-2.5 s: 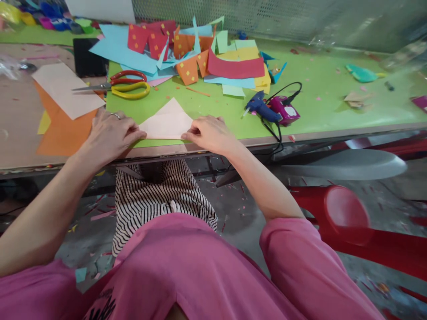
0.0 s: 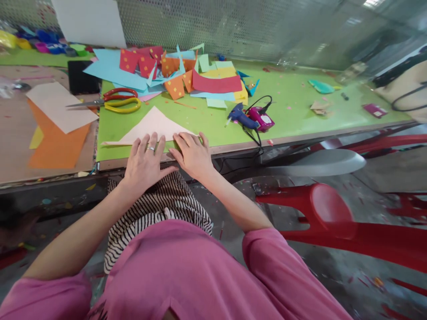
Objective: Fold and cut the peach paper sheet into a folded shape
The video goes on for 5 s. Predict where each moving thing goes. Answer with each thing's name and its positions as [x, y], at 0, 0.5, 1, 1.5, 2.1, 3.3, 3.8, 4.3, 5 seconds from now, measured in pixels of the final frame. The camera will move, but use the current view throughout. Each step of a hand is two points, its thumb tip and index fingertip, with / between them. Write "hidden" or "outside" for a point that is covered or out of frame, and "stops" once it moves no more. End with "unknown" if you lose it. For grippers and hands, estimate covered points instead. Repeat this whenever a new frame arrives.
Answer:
folded peach paper sheet: [155, 125] [155, 128] [156, 127] [155, 126] [135, 129] [189, 128] [175, 118] [168, 113] [174, 101]
left hand: [175, 164]/[166, 135] [164, 165]/[142, 134] [154, 161]/[133, 129] [165, 161]/[157, 138] [156, 166]/[135, 138] [136, 141]/[145, 124] [150, 126]/[144, 135] [144, 126]/[137, 134] [121, 114]/[125, 121]
right hand: [169, 147]/[171, 135] [172, 150]/[174, 134] [170, 150]/[173, 133] [152, 156]/[158, 138] [182, 145]/[187, 132] [200, 134]/[194, 136] [187, 131]/[191, 138] [183, 131]/[188, 136] [191, 124]/[188, 125]

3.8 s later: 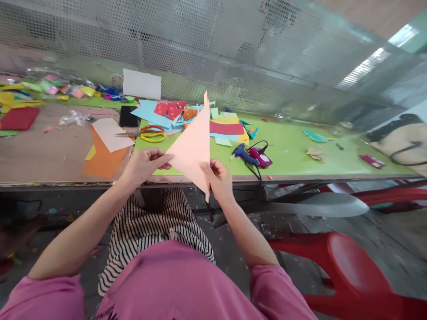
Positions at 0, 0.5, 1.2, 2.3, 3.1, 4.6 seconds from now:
folded peach paper sheet: [194, 151] [190, 147] [194, 140] [182, 157] [181, 163] [175, 161]
left hand: [177, 155]/[169, 160] [173, 154]/[164, 159] [160, 145]/[157, 149] [179, 181]/[177, 167] [164, 177]/[175, 167] [168, 158]/[165, 155]
right hand: [202, 161]/[203, 166] [199, 160]/[201, 165] [204, 156]/[202, 157] [189, 174]/[185, 168] [183, 183]/[186, 169] [188, 163]/[192, 171]

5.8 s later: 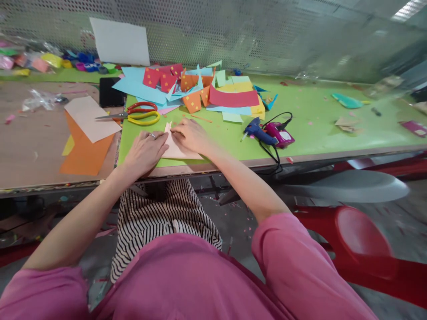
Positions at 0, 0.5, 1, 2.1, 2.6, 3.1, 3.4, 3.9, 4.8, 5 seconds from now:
folded peach paper sheet: [173, 149] [180, 151] [181, 152] [180, 150] [180, 149] [179, 150] [179, 150] [180, 147] [172, 139] [174, 140]
left hand: [166, 143]/[167, 136] [169, 145]/[171, 138] [175, 151]/[173, 138] [176, 151]/[174, 133] [178, 150]/[172, 131] [181, 151]/[174, 132] [181, 151]/[175, 132] [183, 151]/[175, 131] [177, 117]/[171, 127] [176, 122]/[172, 130]
right hand: [174, 131]/[169, 132] [179, 130]/[171, 129] [180, 129]/[173, 130] [183, 131]/[177, 137] [184, 134]/[178, 139] [188, 133]/[179, 140] [190, 132]/[177, 139] [183, 120]/[178, 121] [170, 108]/[174, 114] [169, 109]/[175, 119]

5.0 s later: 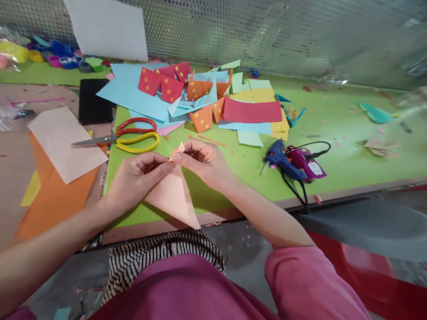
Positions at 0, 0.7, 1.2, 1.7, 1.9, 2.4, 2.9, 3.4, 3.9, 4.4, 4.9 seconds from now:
folded peach paper sheet: [174, 193] [200, 176] [206, 181] [202, 178] [197, 187] [170, 166] [160, 162] [156, 159] [159, 160] [157, 159] [154, 157]
left hand: [178, 164]/[172, 169] [179, 194]/[179, 175] [184, 203]/[183, 200] [183, 197]/[174, 199] [179, 181]/[179, 170] [170, 154]/[166, 161] [148, 139]/[148, 140] [144, 130]/[141, 138] [139, 126]/[138, 135] [134, 122]/[137, 132] [133, 118]/[132, 128]
right hand: [168, 156]/[176, 158] [202, 119]/[207, 138] [202, 123]/[208, 139] [202, 124]/[212, 141] [198, 128]/[206, 146] [172, 163]/[181, 163] [170, 166]/[185, 173] [171, 159]/[182, 169] stops

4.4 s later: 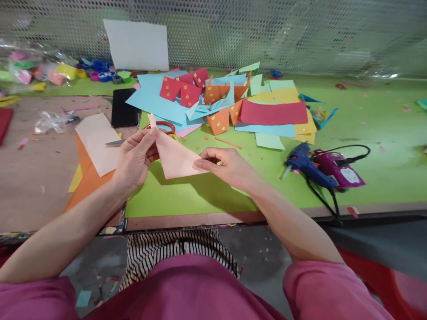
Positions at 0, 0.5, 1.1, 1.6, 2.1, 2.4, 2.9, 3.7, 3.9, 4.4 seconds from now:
folded peach paper sheet: [176, 159] [174, 157] [170, 141] [168, 144] [165, 137] [172, 114] [156, 148] [132, 180] [152, 207] [169, 205]
left hand: [159, 125]/[159, 134] [159, 122]/[156, 131] [128, 111]/[133, 119] [119, 104]/[127, 116] [124, 105]/[149, 117] [181, 157]/[182, 139] [207, 167]/[203, 167] [133, 207]/[137, 197] [151, 226]/[148, 207] [126, 258]/[171, 196]
right hand: [191, 161]/[199, 170] [191, 161]/[199, 168] [197, 154]/[201, 149] [201, 149]/[201, 154] [208, 137]/[203, 144] [217, 130]/[212, 138] [218, 172]/[204, 171] [233, 225]/[214, 207] [229, 272]/[214, 237] [183, 251]/[184, 212]

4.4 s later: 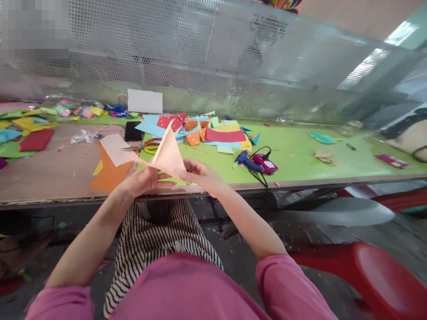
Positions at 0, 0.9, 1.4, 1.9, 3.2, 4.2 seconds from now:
folded peach paper sheet: [169, 157] [178, 167] [172, 167] [153, 145] [177, 174] [178, 171]
red and yellow scissors: [146, 147] [146, 147] [144, 146] [194, 174] hidden [203, 210]
left hand: [152, 168]/[168, 163] [166, 169]/[167, 162] [162, 167]/[167, 164] [145, 157]/[148, 147] [176, 195]/[179, 189] [178, 192]/[182, 191]
right hand: [176, 175]/[175, 169] [193, 150]/[194, 141] [157, 148]/[153, 145] [189, 185]/[197, 187] unknown

